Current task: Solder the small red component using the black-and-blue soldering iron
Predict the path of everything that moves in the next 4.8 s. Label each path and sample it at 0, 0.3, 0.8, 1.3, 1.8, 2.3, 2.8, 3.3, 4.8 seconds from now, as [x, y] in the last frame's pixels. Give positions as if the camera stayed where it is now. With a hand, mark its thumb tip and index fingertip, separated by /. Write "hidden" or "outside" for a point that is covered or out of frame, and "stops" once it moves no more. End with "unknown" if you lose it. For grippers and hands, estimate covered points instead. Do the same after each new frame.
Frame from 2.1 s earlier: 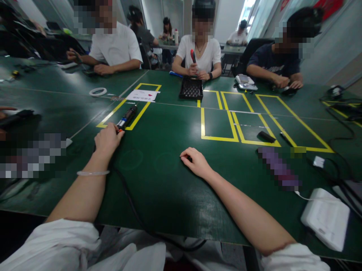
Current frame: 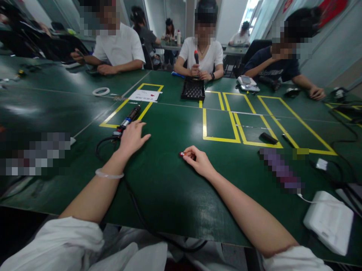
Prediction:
black-and-blue soldering iron: [128, 120] [128, 121] [156, 129] [187, 142] [190, 142] [161, 128] [125, 121] stops
left hand: [150, 135]/[146, 125] [129, 136]/[122, 127] [157, 144]/[154, 131] [180, 161]/[184, 145] [184, 159]/[184, 144] [157, 142]/[155, 130] [126, 134]/[118, 125] [123, 128]/[118, 128] [183, 159]/[186, 152]

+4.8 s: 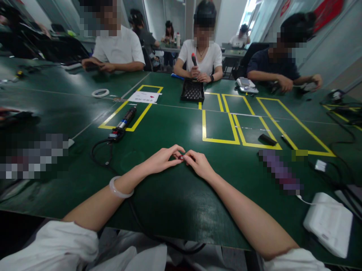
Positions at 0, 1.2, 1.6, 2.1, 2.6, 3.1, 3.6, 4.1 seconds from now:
black-and-blue soldering iron: [124, 123] [124, 123] [151, 128] [186, 142] [187, 143] [187, 142] [149, 128] [126, 121]
left hand: [183, 161]/[185, 154] [125, 138]/[120, 130] [152, 144]/[148, 132] [179, 162]/[183, 145] [182, 163]/[185, 145] [182, 160]/[184, 143] [147, 141]/[144, 128] [126, 133]/[118, 129]

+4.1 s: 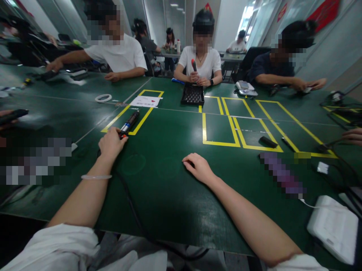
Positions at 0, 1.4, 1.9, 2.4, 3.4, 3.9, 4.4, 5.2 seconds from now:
black-and-blue soldering iron: [128, 126] [126, 128] [126, 128] [128, 127] [185, 146] [189, 148] [178, 142] [127, 127]
left hand: [128, 137]/[120, 133] [183, 162]/[184, 158] [171, 149]/[171, 146] [129, 141]/[123, 134] [179, 165]/[182, 150] [184, 168]/[186, 150] [173, 155]/[173, 141] [129, 138]/[119, 131]

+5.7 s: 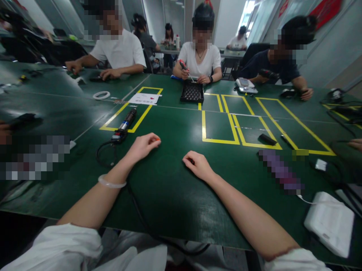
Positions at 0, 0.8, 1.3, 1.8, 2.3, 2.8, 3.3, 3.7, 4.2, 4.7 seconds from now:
black-and-blue soldering iron: [126, 124] [126, 124] [126, 124] [126, 124] [132, 127] [175, 138] [188, 146] stops
left hand: [159, 142]/[159, 141] [180, 159]/[187, 145] [182, 159]/[183, 157] [135, 136]/[125, 123] [137, 142]/[131, 132] [173, 156]/[173, 142] [182, 165]/[185, 149] [183, 161]/[185, 148] stops
right hand: [184, 160]/[184, 163] [182, 162]/[182, 158] [183, 160]/[184, 156] [182, 160]/[184, 157] [182, 160]/[183, 158] [183, 159]/[185, 158] [183, 161]/[185, 161] stops

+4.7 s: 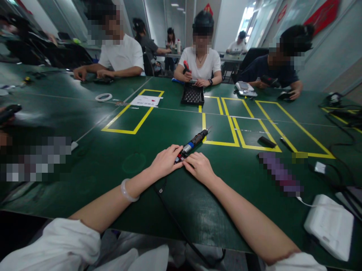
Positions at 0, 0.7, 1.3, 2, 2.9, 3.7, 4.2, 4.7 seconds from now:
black-and-blue soldering iron: [189, 146] [146, 129] [129, 126] [129, 125] [131, 127] [131, 127] [132, 125] [139, 128]
left hand: [184, 162]/[184, 148] [144, 141]/[140, 132] [127, 136]/[122, 135] [123, 131]/[120, 131] [182, 163]/[186, 150] [184, 162]/[184, 160] [137, 135]/[125, 129] [142, 140]/[135, 133]

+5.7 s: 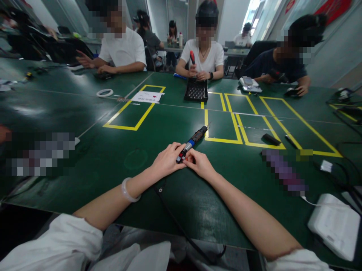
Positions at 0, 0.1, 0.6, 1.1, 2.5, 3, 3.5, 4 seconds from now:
black-and-blue soldering iron: [189, 144] [190, 144] [187, 141] [149, 125] [140, 121] [140, 121] [140, 121] [146, 122]
left hand: [185, 164]/[187, 146] [185, 163]/[187, 145] [182, 155]/[182, 141] [149, 135]/[144, 126] [186, 157]/[190, 147] [186, 157]/[187, 155] [147, 133]/[138, 121] [148, 139]/[142, 128]
right hand: [184, 162]/[186, 160] [184, 161]/[187, 161] [187, 158]/[186, 160] [188, 158]/[187, 161] [184, 160]/[185, 158] [188, 154]/[188, 154] [185, 158]/[187, 156] [185, 158]/[187, 157]

